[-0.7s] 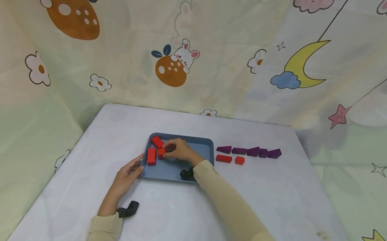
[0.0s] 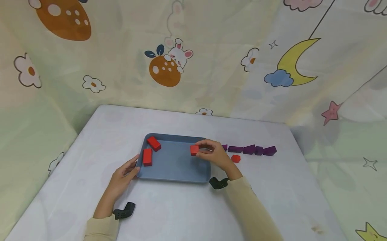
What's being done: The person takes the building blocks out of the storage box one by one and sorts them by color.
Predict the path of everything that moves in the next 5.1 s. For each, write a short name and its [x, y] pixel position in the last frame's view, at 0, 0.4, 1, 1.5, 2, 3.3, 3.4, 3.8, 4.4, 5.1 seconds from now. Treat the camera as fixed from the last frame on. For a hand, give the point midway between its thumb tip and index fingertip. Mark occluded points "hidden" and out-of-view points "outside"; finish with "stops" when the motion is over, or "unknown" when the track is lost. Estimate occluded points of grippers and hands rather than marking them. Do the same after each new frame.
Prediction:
small red cube block: [195, 150] [224, 153] [246, 157] stops
red rectangular block: [154, 143] [154, 143] [154, 143] [154, 143] [154, 143] [154, 143] [154, 143] [153, 142] [163, 141] [205, 143]
right hand: [197, 151] [227, 153] [249, 156] [251, 157] [232, 143] [163, 142] [160, 143] [155, 145] [167, 140] [211, 142]

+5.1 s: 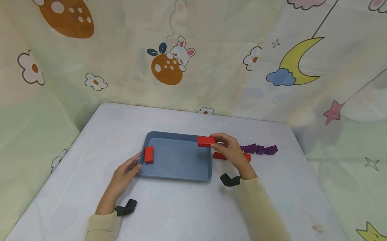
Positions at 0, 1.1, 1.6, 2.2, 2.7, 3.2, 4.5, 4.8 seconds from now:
red rectangular block: [206, 141] [262, 157] [259, 159] stops
right hand: [212, 141] [269, 156] [268, 158] [248, 154] [212, 154] [182, 156] [149, 155] [155, 155]

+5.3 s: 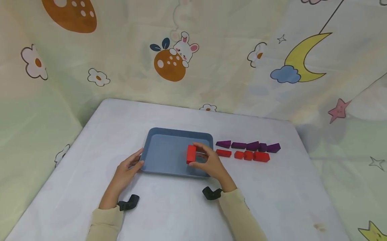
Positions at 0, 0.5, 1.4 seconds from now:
red rectangular block: [191, 155] [236, 156] [278, 159]
right hand: [193, 154] [238, 156] [280, 159]

